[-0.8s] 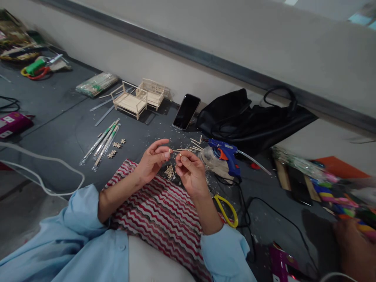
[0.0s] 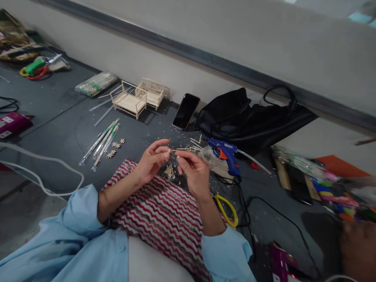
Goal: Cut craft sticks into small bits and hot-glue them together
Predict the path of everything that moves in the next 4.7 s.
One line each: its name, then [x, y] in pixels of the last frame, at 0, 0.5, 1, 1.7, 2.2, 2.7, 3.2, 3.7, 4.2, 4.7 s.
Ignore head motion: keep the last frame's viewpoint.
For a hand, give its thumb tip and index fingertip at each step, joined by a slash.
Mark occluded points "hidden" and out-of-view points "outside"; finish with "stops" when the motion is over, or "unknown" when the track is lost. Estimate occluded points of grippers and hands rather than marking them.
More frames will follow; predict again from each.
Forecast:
small wooden flower of glued bits: [170, 152] [171, 154] [173, 156] [176, 163] [176, 165] [177, 165] [177, 165] [176, 165] [175, 161] [175, 162]
tiny cut wooden bit: [177, 156] [178, 162] [177, 161] [177, 164] hidden hidden hidden hidden hidden hidden
left hand: [170, 154]/[168, 141] [171, 156]/[170, 142] [173, 160]/[172, 144] [176, 165]/[176, 150] [177, 167]/[177, 152] [177, 167]/[178, 153] [177, 167]/[177, 152] [177, 167]/[178, 153] [175, 163]/[175, 149] [175, 164]/[176, 150]
right hand: [178, 157]/[177, 153] [178, 162]/[180, 162] [177, 160]/[178, 161] [177, 167]/[178, 167] [176, 169]/[180, 170] [178, 168]/[181, 170] [179, 166]/[181, 169] [180, 166]/[181, 170] [181, 165]/[180, 164] [179, 164]/[179, 166]

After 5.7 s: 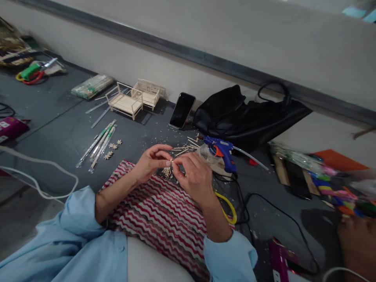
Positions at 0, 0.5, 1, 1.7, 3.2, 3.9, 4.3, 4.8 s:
blue hot glue gun: [223, 150] [223, 150] [223, 150] [223, 150] [223, 150] [221, 146] [221, 144] [239, 136]
small wooden flower of glued bits: [171, 161] [173, 160] [173, 162] [173, 164] [168, 155] [166, 153] stops
left hand: [172, 163]/[171, 149] [173, 164]/[172, 149] [173, 167]/[174, 152] [174, 167]/[175, 153] [169, 159]/[169, 145] [167, 156]/[165, 146] [166, 155]/[165, 145] [165, 154]/[163, 144]
right hand: [176, 162]/[175, 166] [178, 161]/[178, 165] [178, 163]/[178, 167] [177, 164]/[178, 168] [196, 155]/[192, 152] [220, 151]/[225, 151] [216, 150]/[220, 149] [223, 154]/[222, 142]

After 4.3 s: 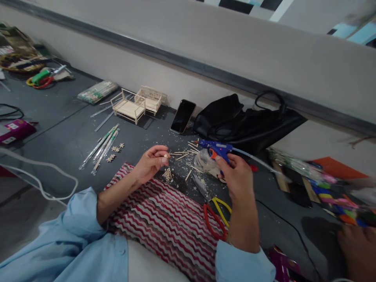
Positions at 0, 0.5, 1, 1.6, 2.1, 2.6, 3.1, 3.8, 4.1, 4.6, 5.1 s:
blue hot glue gun: [220, 150] [237, 143] [236, 143] [206, 157] [199, 159] [198, 160] [199, 160] [198, 160] [201, 159] [227, 156] [219, 149]
right hand: [216, 155]/[219, 154] [222, 159]/[221, 148] [219, 158]/[221, 145] [203, 161]/[200, 151] [197, 162]/[195, 152] [196, 163]/[194, 153] [197, 163]/[197, 158] [197, 163]/[197, 162] [199, 162]/[197, 163] [222, 162]/[223, 156] [217, 150]/[221, 151]

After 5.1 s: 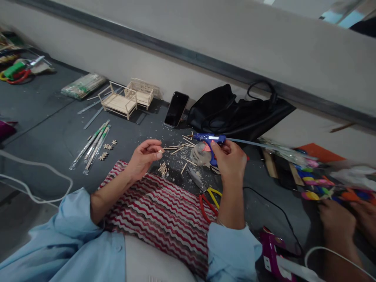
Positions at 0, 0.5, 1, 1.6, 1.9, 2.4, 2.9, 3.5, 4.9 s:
tiny cut wooden bit: hidden hidden hidden hidden hidden [166, 157] [173, 154] [175, 157] [169, 156]
left hand: [162, 155]/[160, 143] [162, 155]/[160, 143] [161, 152]/[158, 141] [162, 153]/[159, 142] [161, 151]/[158, 141] [162, 153]/[159, 142] [162, 153]/[160, 143] [164, 156]/[161, 144] [167, 160]/[165, 149]
right hand: [211, 142]/[215, 143] [220, 141]/[225, 143] [176, 160]/[172, 161] [160, 163]/[160, 165] [163, 155]/[163, 158] [170, 155]/[172, 152] [175, 153]/[173, 152] [178, 154]/[174, 153] [169, 155]/[170, 157]

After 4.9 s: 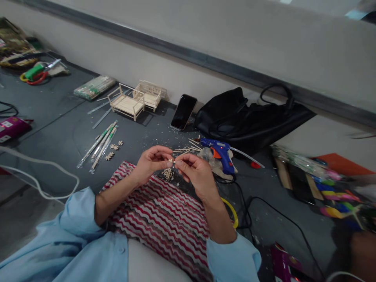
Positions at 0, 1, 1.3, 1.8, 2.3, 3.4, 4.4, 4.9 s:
small wooden flower of glued bits: [171, 160] [171, 162] [171, 161] [171, 160] [171, 156] [175, 161] [166, 153] [166, 152]
left hand: [173, 164]/[171, 153] [173, 164]/[171, 153] [173, 164]/[171, 153] [173, 163]/[170, 152] [170, 160]/[168, 148] [173, 161]/[173, 153] [167, 155]/[166, 145] [167, 155]/[166, 145]
right hand: [175, 160]/[175, 161] [174, 160]/[175, 163] [173, 160]/[174, 162] [174, 159]/[175, 161] [176, 158]/[177, 157] [179, 160]/[177, 160] [176, 163]/[172, 164] [170, 166]/[166, 168]

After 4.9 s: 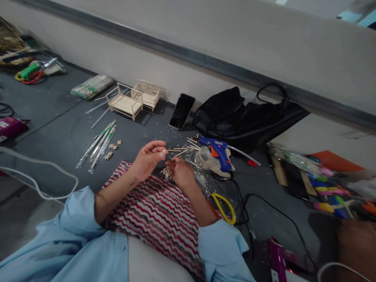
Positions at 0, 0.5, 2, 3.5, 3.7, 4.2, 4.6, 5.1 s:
small wooden flower of glued bits: [165, 151] [166, 152] [174, 155] stops
left hand: [165, 154]/[164, 144] [166, 155]/[166, 144] [174, 157]/[173, 146] [176, 158]/[175, 147] stops
right hand: [169, 165]/[165, 167] [173, 161]/[173, 162] [176, 156]/[179, 156] [178, 156]/[178, 157] stops

